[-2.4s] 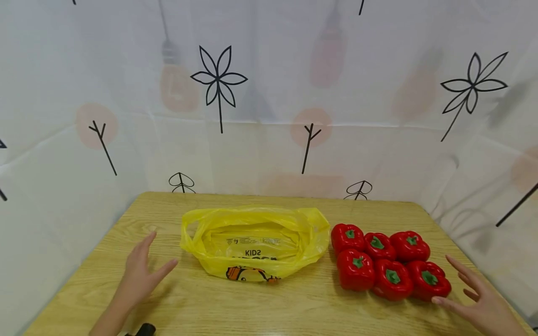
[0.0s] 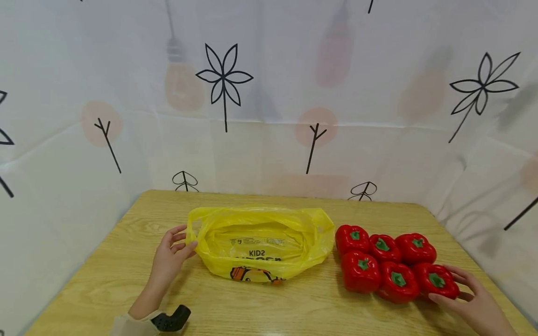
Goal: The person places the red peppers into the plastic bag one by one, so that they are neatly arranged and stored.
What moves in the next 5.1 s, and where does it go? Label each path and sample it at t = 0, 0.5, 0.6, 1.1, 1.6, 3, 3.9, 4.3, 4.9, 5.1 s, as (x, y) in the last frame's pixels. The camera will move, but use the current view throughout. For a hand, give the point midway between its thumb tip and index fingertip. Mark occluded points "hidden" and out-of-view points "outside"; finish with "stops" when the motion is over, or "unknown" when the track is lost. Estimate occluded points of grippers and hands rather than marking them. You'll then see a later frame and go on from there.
red bell pepper: (435, 282) (441, 278) (442, 277) (445, 272) (441, 268) (399, 250) (370, 239) (358, 234) (346, 227) (339, 225)
right hand: (446, 278) (458, 274) (460, 272) (466, 265) (462, 262) (413, 247) (383, 235) (373, 230) (360, 221) (352, 219)

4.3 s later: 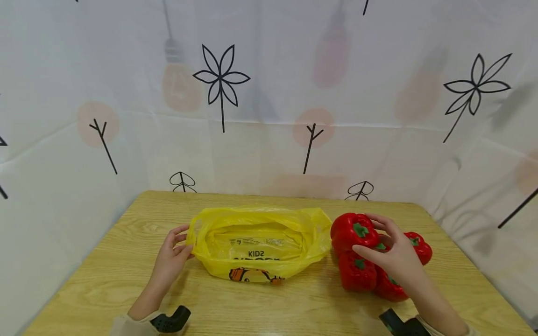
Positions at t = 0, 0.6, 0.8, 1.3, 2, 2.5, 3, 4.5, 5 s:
red bell pepper: (355, 233) (343, 227) (336, 224) (318, 220) (294, 217) (279, 214) (262, 213) (240, 229) (237, 232)
right hand: (369, 229) (356, 220) (349, 218) (329, 215) (305, 213) (289, 210) (272, 208) (246, 225) (245, 230)

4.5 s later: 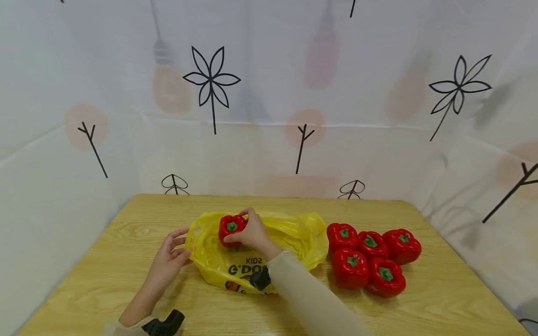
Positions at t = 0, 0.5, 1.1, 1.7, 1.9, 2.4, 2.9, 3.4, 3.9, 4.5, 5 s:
right hand: (239, 227) (238, 232) (243, 224) (251, 222) (254, 221) (261, 219) (269, 220) (284, 218) (299, 221) (311, 222) (320, 224)

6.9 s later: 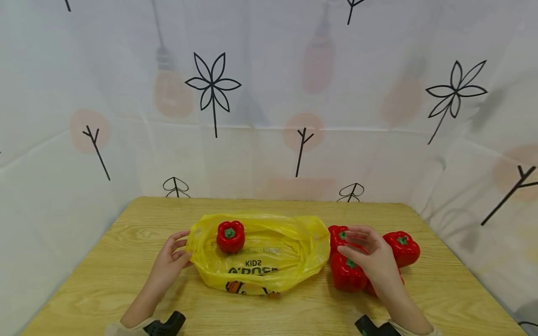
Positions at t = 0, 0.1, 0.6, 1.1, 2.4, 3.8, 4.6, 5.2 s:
right hand: (353, 235) (353, 237) (363, 242) (374, 247) (390, 257) (394, 268) (393, 272) (391, 273)

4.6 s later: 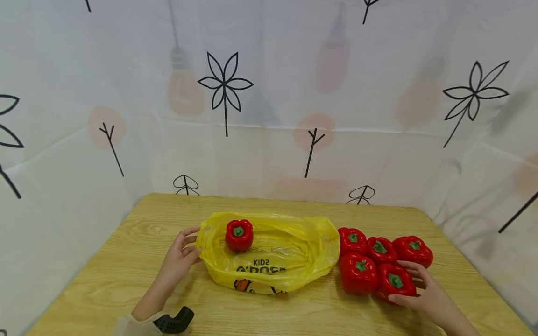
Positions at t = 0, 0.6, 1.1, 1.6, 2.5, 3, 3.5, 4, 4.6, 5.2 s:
red bell pepper: (395, 283) (395, 283) (396, 283) (399, 282) (403, 268) (401, 262) (397, 258) (388, 255) (374, 253) (364, 248)
right hand: (404, 277) (402, 278) (403, 279) (407, 275) (414, 262) (413, 256) (406, 252) (397, 250) (383, 246) (372, 241)

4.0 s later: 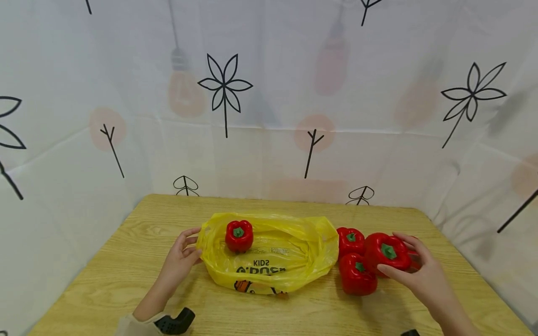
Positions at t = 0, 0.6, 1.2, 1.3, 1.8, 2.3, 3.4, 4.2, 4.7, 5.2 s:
red bell pepper: (387, 255) (373, 253) (363, 249) (361, 249) (351, 246) (345, 245) (326, 241) (311, 234) (301, 231) (292, 227)
right hand: (397, 249) (382, 246) (371, 241) (369, 240) (359, 241) (352, 239) (334, 235) (319, 229) (309, 225) (298, 222)

